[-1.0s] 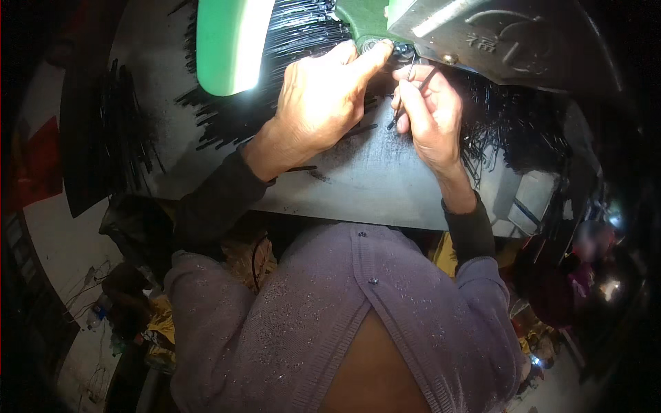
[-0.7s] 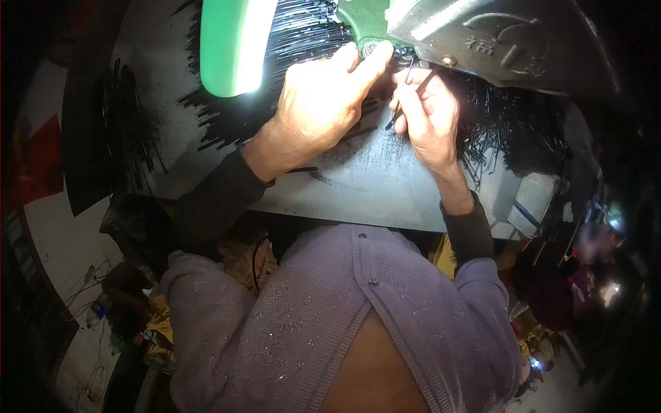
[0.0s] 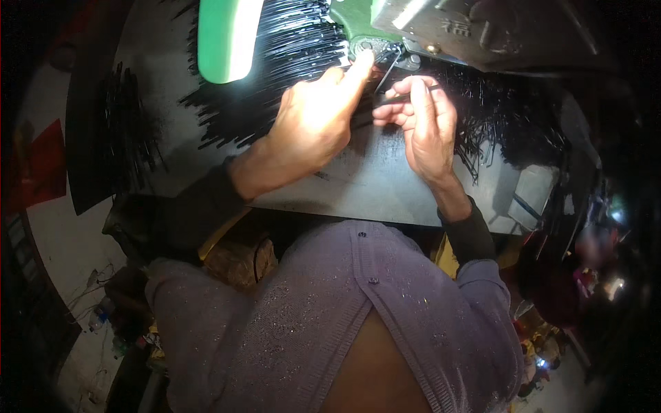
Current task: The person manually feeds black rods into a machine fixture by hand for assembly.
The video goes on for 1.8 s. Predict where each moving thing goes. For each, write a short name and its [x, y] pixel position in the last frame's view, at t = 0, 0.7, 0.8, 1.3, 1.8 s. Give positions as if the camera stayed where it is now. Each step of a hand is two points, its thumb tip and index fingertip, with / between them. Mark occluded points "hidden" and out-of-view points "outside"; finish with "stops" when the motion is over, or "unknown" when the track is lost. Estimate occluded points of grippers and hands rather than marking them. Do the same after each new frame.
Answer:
black rod: [407, 95] [392, 133] [388, 129] [410, 126] [408, 101]
thin black wire rod: hidden hidden [376, 97] [392, 101] [395, 84]
left hand: [362, 102]/[373, 64] [361, 69]/[362, 59] [353, 68]/[360, 52] [349, 68]/[359, 49] [346, 70]/[352, 56]
right hand: [418, 83]/[399, 84] [382, 106]/[384, 108] [377, 114]/[387, 113] [395, 114]/[401, 105] [393, 78]/[388, 75]

